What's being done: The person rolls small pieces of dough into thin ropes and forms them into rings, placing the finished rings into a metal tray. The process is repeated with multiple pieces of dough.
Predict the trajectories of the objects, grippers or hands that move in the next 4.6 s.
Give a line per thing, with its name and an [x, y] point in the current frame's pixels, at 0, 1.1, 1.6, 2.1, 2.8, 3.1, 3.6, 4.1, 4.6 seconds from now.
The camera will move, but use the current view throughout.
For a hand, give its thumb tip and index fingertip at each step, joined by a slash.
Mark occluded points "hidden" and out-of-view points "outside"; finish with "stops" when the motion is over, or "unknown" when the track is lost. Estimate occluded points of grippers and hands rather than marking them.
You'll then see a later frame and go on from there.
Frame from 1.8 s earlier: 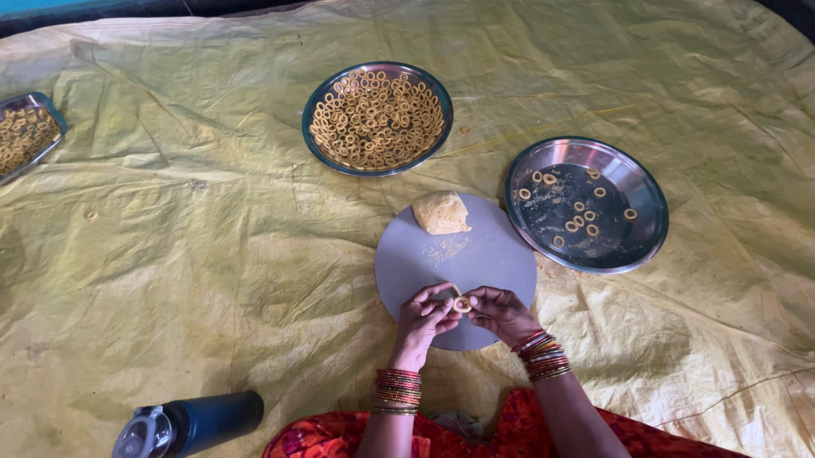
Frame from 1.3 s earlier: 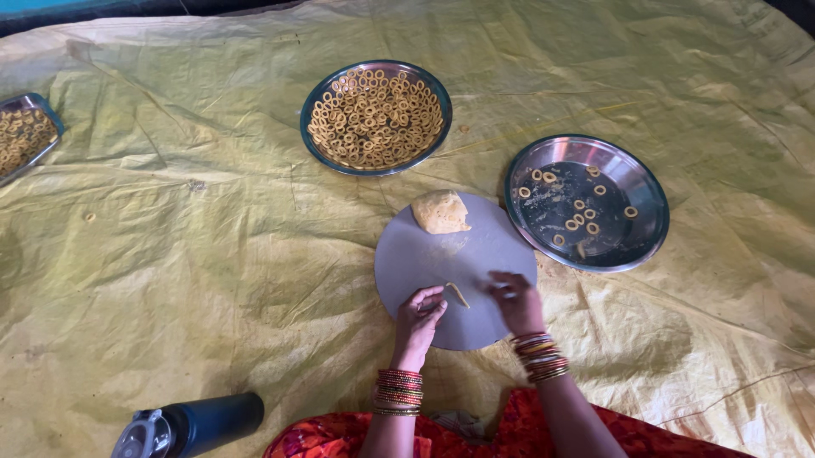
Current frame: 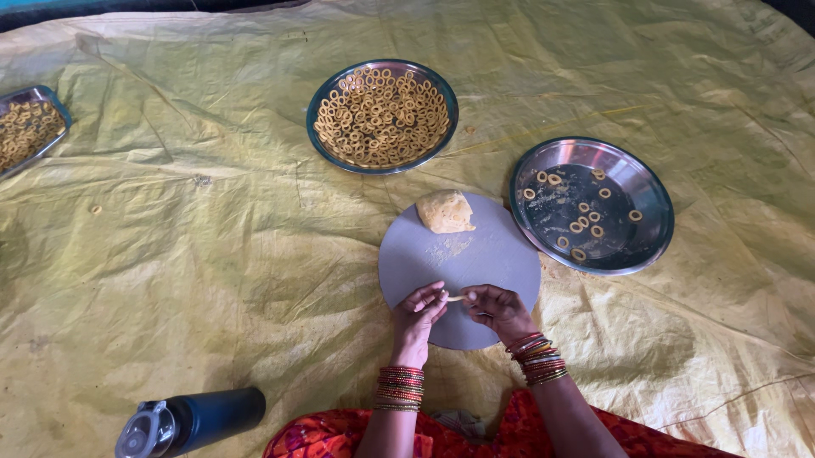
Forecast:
left hand: [442, 297]/[442, 285] [451, 298]/[450, 289] [454, 300]/[452, 284] [458, 304]/[455, 290] [459, 307]/[454, 297] [457, 307]/[451, 292] [461, 316]/[454, 293] [455, 308]/[445, 290] [453, 304]/[449, 291]
right hand: [476, 299]/[467, 292] [478, 297]/[469, 286] [478, 298]/[468, 293] [499, 316]/[464, 297] [468, 312]/[461, 302] [477, 307]/[463, 296] [472, 313]/[459, 305] stops

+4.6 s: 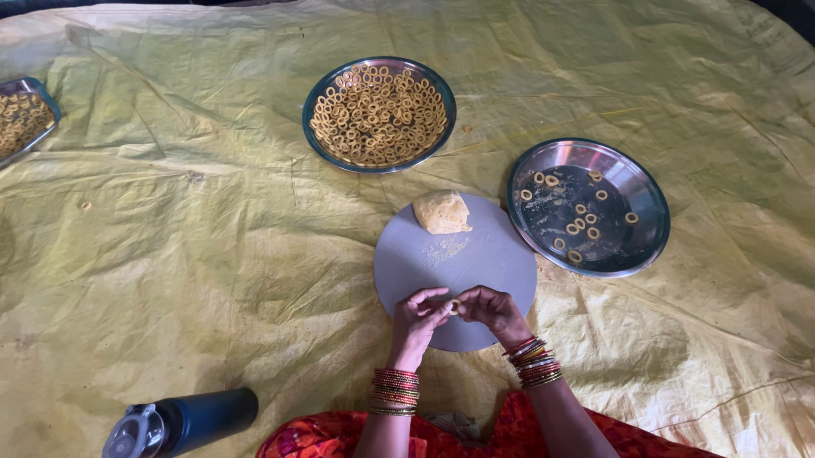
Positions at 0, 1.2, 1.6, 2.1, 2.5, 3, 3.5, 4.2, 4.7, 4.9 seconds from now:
large dough lump: [441, 212] [441, 212] [431, 216] [440, 270] [450, 286] [456, 272] stops
left hand: [451, 303]/[447, 289] [446, 287]/[450, 282] [444, 286]/[446, 277] [438, 302]/[436, 292] [442, 314]/[431, 266] [443, 283]/[460, 246] [441, 290]/[461, 247] [450, 315]/[457, 249] [442, 293]/[460, 250] [442, 294]/[461, 253]
right hand: [466, 308]/[459, 301] [448, 192]/[471, 152] [427, 212]/[447, 181] [449, 313]/[449, 281] [466, 326]/[460, 313] [452, 285]/[473, 267] [457, 280]/[467, 269] [474, 280]/[489, 258] [453, 295]/[467, 270] [456, 299]/[468, 281]

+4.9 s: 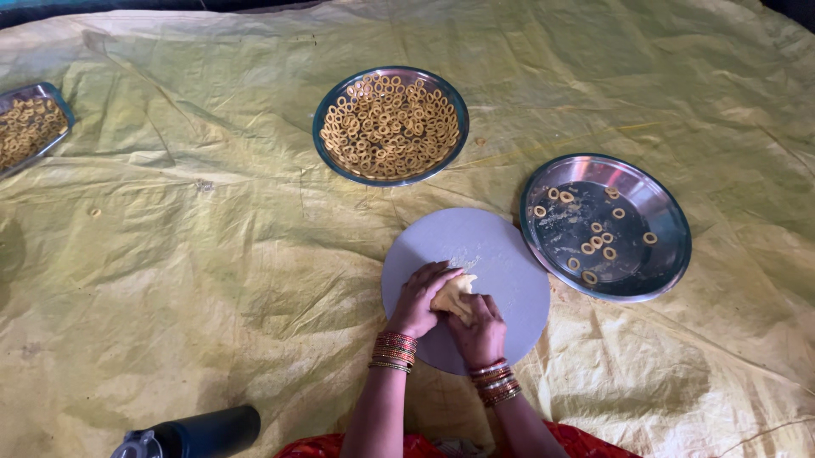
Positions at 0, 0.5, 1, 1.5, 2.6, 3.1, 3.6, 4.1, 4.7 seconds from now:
large dough lump: [452, 294] [449, 287] [453, 292] [445, 306] [481, 228] [479, 215] [464, 234] [450, 226] [452, 226]
small dough piece: hidden [521, 270] [491, 321] stops
left hand: [440, 310]/[459, 269] [455, 316]/[451, 259] [459, 316]/[452, 258] [431, 280]/[410, 254] [388, 275]/[388, 260] [395, 279]/[394, 262] [399, 283]/[399, 265] [401, 277]/[401, 262] [403, 277]/[403, 264]
right hand: [454, 316]/[466, 297] [498, 297]/[527, 272] [437, 367]/[476, 324] [465, 360]/[480, 339] [505, 208]/[508, 197] [480, 199]/[508, 185] [471, 210]/[497, 183] [437, 227]/[456, 212] [472, 215]/[475, 188]

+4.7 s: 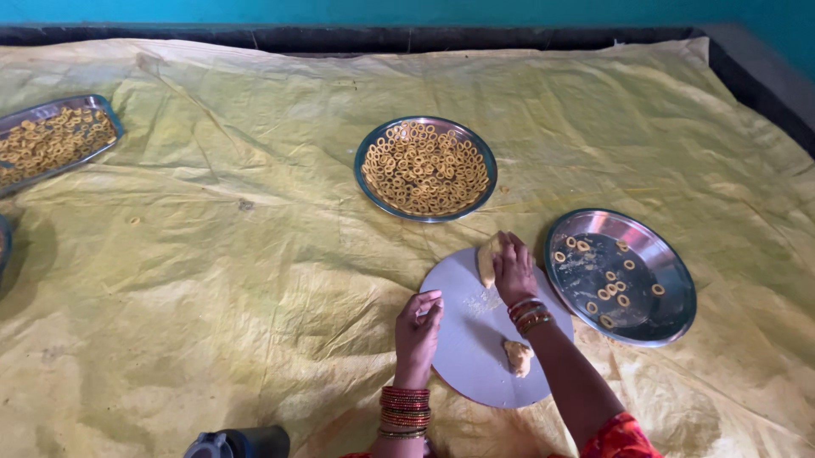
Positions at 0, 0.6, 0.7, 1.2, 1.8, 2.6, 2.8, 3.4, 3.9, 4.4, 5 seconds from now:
large dough lump: [492, 261] [494, 257] [494, 257] [500, 270] [470, 274] [492, 261] stops
small dough piece: [517, 356] [517, 356] [517, 356] [517, 356] [517, 356] [517, 356] [516, 349] [515, 328] [525, 352] [536, 377] [542, 334]
left hand: [441, 304]/[440, 293] [445, 302]/[447, 295] [447, 300]/[448, 296] [445, 305]/[444, 294] [430, 297]/[428, 287] [436, 303]/[436, 296] [449, 330]/[434, 301] [441, 367]/[433, 324] [436, 342]/[432, 320] stops
right hand: [497, 254]/[502, 229] [474, 207]/[494, 187] [468, 212]/[491, 184] [444, 290]/[477, 248] [457, 293]/[475, 254] [503, 289]/[537, 261] [476, 359]/[512, 335] [509, 276]/[559, 263] [481, 387]/[497, 358] [472, 374]/[516, 343] [492, 297]/[542, 272]

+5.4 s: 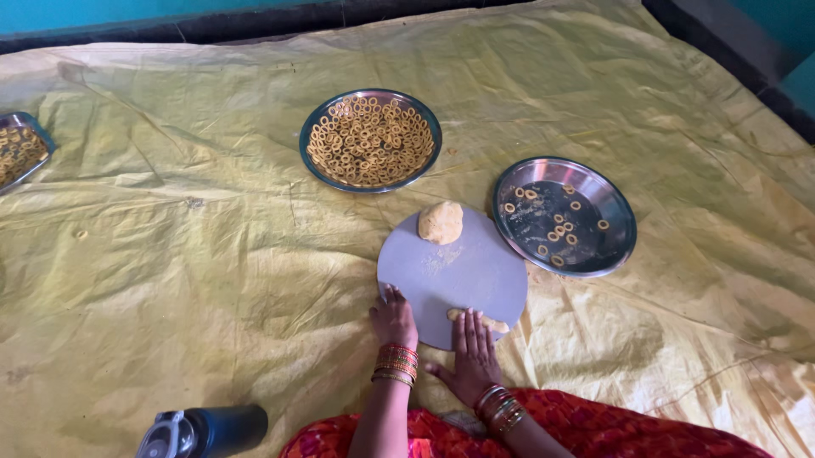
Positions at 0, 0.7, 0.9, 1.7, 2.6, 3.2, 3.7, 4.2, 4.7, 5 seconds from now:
small dough piece: [478, 321] [481, 301] [484, 291] [463, 324] [454, 310] [458, 325] [476, 322] [466, 326] stops
short dough roll: hidden hidden hidden hidden hidden hidden hidden [436, 319] [417, 265] [423, 246]
left hand: [400, 306]/[392, 289] [410, 327]/[397, 284] [410, 332]/[395, 288] [400, 307]/[397, 291] [400, 304]/[395, 291] [443, 339]/[419, 279] [476, 338]/[465, 331] [436, 294]/[429, 294] [420, 270]/[397, 264] [394, 258]/[386, 250]
right hand: [426, 363]/[463, 311] [490, 293]/[489, 273] [466, 312]/[476, 278] [489, 314]/[505, 289] [433, 312]/[474, 280] [471, 335]/[475, 318] [490, 321]/[488, 308] [460, 326]/[475, 288] [434, 283]/[435, 254] [418, 307]/[428, 263]

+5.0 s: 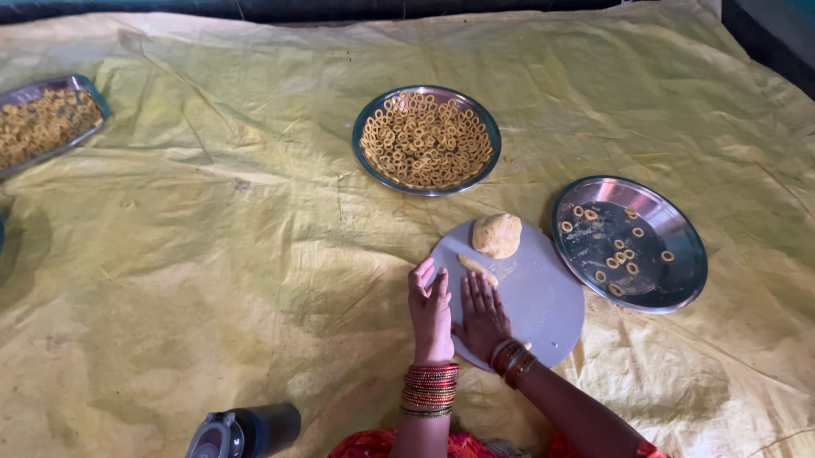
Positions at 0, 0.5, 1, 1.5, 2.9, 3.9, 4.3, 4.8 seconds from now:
small dough piece: [505, 347] [505, 344] hidden hidden [519, 327] [522, 341] [523, 346] hidden
left hand: [442, 272]/[430, 260] [445, 271]/[436, 258] [450, 274]/[447, 262] [449, 276]/[449, 267] [457, 271]/[459, 265] [459, 271]/[461, 268] [455, 268]/[457, 265] [459, 275]/[461, 272]
right hand: [452, 323]/[468, 277] [490, 345]/[507, 299] [475, 284]/[522, 258] [478, 290]/[522, 263] [521, 329]/[519, 305] [482, 332]/[513, 291] [467, 378]/[498, 330] [480, 311]/[518, 281]

